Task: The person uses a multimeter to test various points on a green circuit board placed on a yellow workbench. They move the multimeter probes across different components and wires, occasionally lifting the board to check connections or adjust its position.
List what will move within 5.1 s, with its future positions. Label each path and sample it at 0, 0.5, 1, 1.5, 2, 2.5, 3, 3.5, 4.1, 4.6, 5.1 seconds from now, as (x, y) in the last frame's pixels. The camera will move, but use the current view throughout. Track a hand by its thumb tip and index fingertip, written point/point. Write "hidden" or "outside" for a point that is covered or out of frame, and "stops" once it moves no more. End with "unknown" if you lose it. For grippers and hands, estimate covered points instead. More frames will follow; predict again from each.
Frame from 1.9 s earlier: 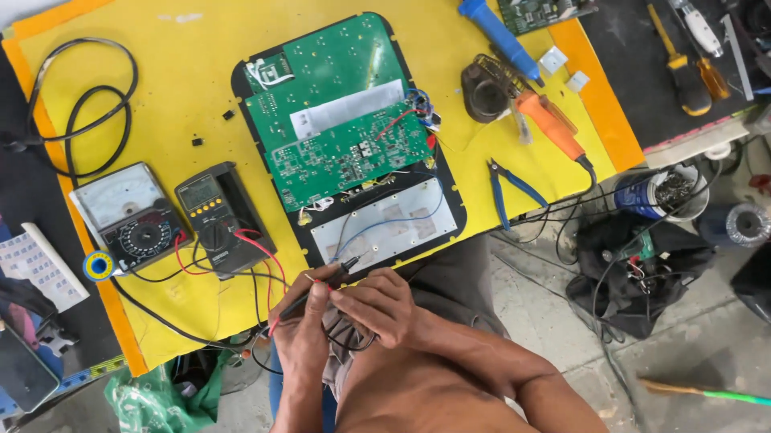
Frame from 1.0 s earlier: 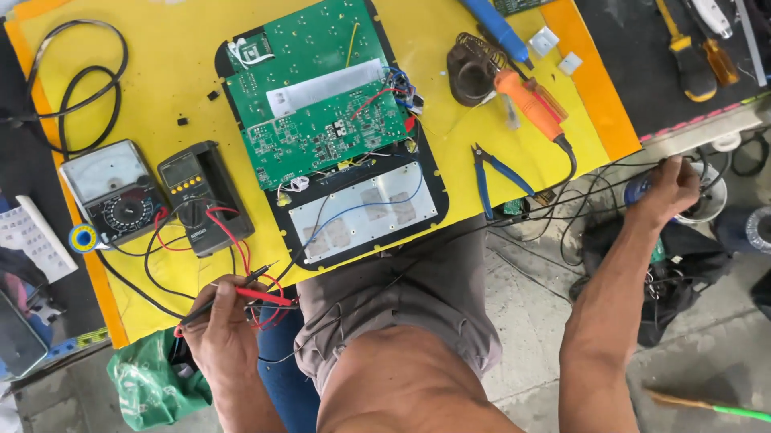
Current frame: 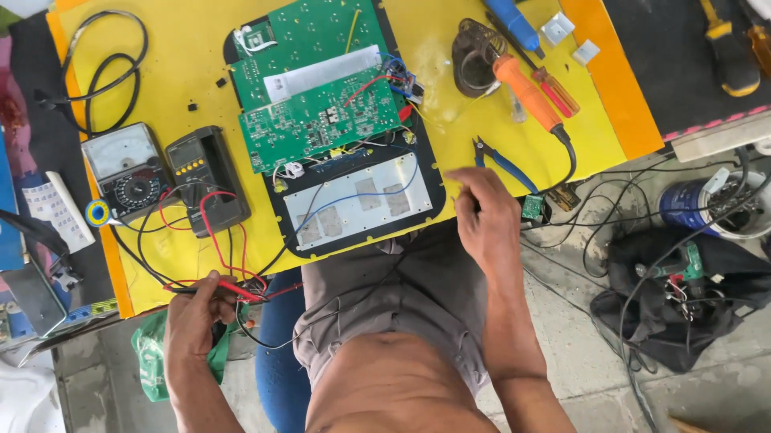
red and black multimeter probes: (227, 286) (215, 302) (220, 303) (224, 281) (214, 262) (253, 232) (264, 223) (270, 221) (264, 224) (250, 222) (234, 226)
left hand: (216, 273)/(235, 282) (204, 294)/(228, 294) (215, 290)/(235, 291) (216, 265)/(242, 271) (213, 243)/(236, 252) (244, 212)/(260, 210) (255, 205)/(258, 194) (255, 206)/(264, 196) (248, 208)/(261, 196) (234, 206)/(256, 212) (217, 207)/(232, 198)
right hand: (465, 187)/(448, 177) (407, 128)/(401, 106) (408, 124)/(405, 105) (408, 124)/(401, 106) (399, 199)/(408, 177) (422, 213)/(426, 232) (415, 208)/(408, 225) (413, 207)/(406, 226) (415, 207)/(409, 224) (437, 210)/(439, 221) (428, 199)/(441, 187)

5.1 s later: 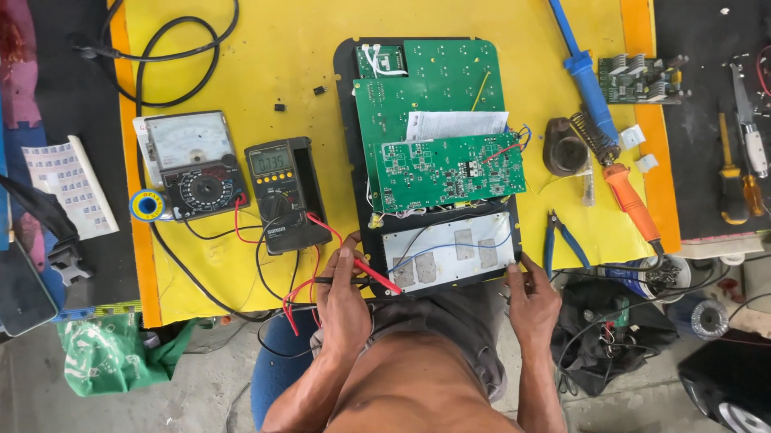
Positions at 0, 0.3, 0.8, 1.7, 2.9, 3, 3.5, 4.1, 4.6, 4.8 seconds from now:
black amplifier panel with green circuit boards: (428, 168) (430, 167) (431, 164) (438, 166) (460, 163) (458, 165) (467, 160) (474, 159) stops
red and black multimeter probes: (358, 272) (359, 273) (357, 269) (363, 268) (397, 296) (395, 295) (416, 299) (435, 310) (429, 308) (417, 306)
left hand: (344, 250)/(355, 241) (343, 253)/(355, 235) (339, 249)/(365, 264) (345, 248)/(367, 266) (381, 263)/(402, 289) (378, 263)/(399, 287) (402, 268)/(428, 281) (425, 274)/(440, 303) (415, 277)/(437, 292) (404, 276)/(421, 299)
right hand: (516, 267)/(524, 255) (506, 274)/(522, 253) (497, 278)/(519, 255) (490, 284)/(519, 260) (501, 284)/(519, 262) (507, 286)/(521, 262) (518, 284)/(522, 267) (513, 292)/(525, 269) (487, 292)/(517, 271) (485, 290)/(515, 271)

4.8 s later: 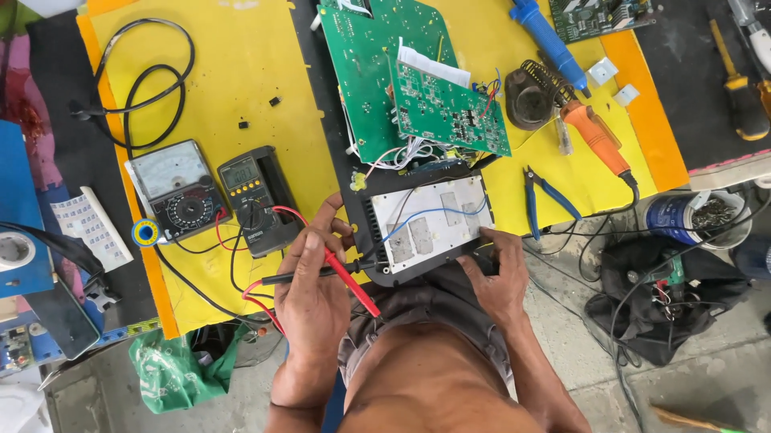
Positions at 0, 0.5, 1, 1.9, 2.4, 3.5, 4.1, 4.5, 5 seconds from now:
black amplifier panel with green circuit boards: (407, 127) (409, 128) (407, 132) (405, 136) (400, 137) (396, 135) (402, 131) (393, 130) (381, 126)
red and black multimeter probes: (333, 268) (333, 265) (323, 206) (326, 211) (314, 214) hidden (312, 325) stops
left hand: (311, 241)/(340, 262) (307, 236)/(338, 256) (317, 181)/(321, 197) (338, 176)/(340, 180) (301, 183)/(311, 202) (330, 320)/(348, 295) (398, 278)/(399, 257) (374, 271)/(372, 256) (307, 253)/(304, 234)
right hand: (459, 256)/(487, 231) (463, 243)/(476, 230) (476, 250)/(477, 233) (480, 246)/(481, 230) (480, 245)/(483, 230) (463, 252)/(481, 230) (484, 239)/(489, 223) (469, 256)/(485, 228) (530, 228)/(525, 212)

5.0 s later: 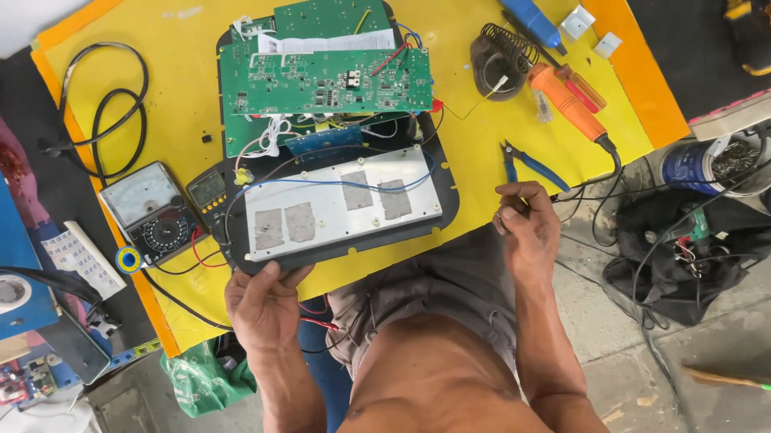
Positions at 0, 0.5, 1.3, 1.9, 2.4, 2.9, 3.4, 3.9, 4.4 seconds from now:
black amplifier panel with green circuit boards: (331, 123) (324, 115) (354, 136) (378, 137) (367, 153) (379, 162) (369, 185) (367, 185) (362, 190)
black power plug with cord: (516, 207) (528, 234) (460, 254) (541, 256) (678, 204) (712, 155) (711, 159) (714, 154) (716, 153)
left hand: (273, 266)/(266, 247) (253, 263)/(252, 243) (355, 264)/(351, 253) (383, 258)/(382, 242) (377, 268)/(373, 244) (388, 274)/(383, 245) (390, 281)/(378, 310) (392, 277)/(379, 305) (389, 278)/(378, 303)
right hand: (506, 209)/(502, 193) (535, 250)/(538, 228) (471, 233)/(455, 222) (548, 267)/(548, 243) (696, 206)/(699, 202) (726, 148)/(738, 137) (727, 149)/(706, 152) (730, 139)/(717, 140) (728, 140)/(719, 137)

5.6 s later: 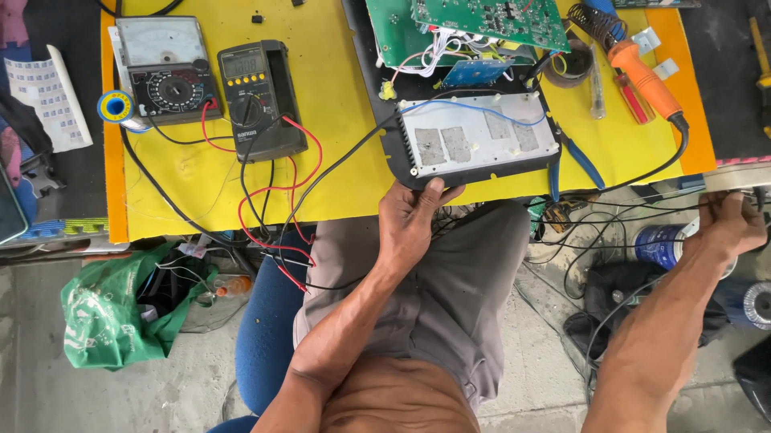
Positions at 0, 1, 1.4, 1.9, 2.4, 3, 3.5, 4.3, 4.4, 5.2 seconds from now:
black amplifier panel with green circuit boards: (455, 65) (447, 61) (447, 62) (441, 64) (438, 61) (436, 54) (441, 43) (432, 35) (427, 36) (422, 36)
left hand: (438, 183)/(404, 218) (437, 186)/(410, 219) (440, 186)/(410, 221) (447, 183)/(426, 215) (446, 183)/(427, 213) (432, 180)/(404, 215) (405, 189)/(410, 168) (383, 172)/(369, 190) (380, 172)/(371, 189) (368, 175)/(376, 195)
right hand: (739, 193)/(726, 191) (737, 191)/(725, 192) (734, 187)/(730, 191) (730, 190)/(731, 194) (734, 189)/(733, 191) (728, 193)/(723, 191) (554, 229)/(566, 226) (532, 144)/(541, 130) (530, 144)/(539, 131) (526, 138)/(529, 138)

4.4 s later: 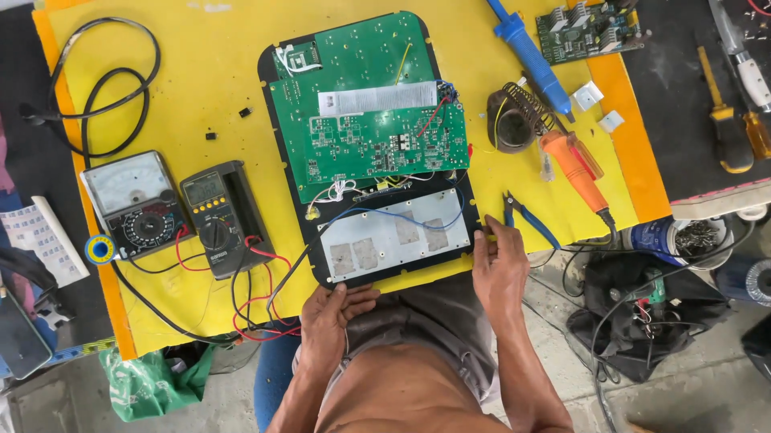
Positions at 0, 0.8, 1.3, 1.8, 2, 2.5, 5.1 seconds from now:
black amplifier panel with green circuit boards: (367, 152) (368, 137) (372, 146) (370, 156) (369, 156) (364, 150) (346, 178)
red and black multimeter probes: (275, 331) (275, 331) (275, 331) (275, 331) (275, 331) (275, 331) (329, 339)
left hand: (342, 284)/(336, 304) (335, 281)/(346, 296) (336, 283)/(347, 297) (430, 238)/(430, 226) (446, 201)/(438, 193) (447, 195)/(437, 207) unknown
right hand: (479, 235)/(487, 220) (474, 230)/(477, 229) (468, 170)/(472, 158) (468, 171)/(464, 161) (470, 173)/(465, 161) (469, 176)/(465, 164) (291, 409)/(277, 412)

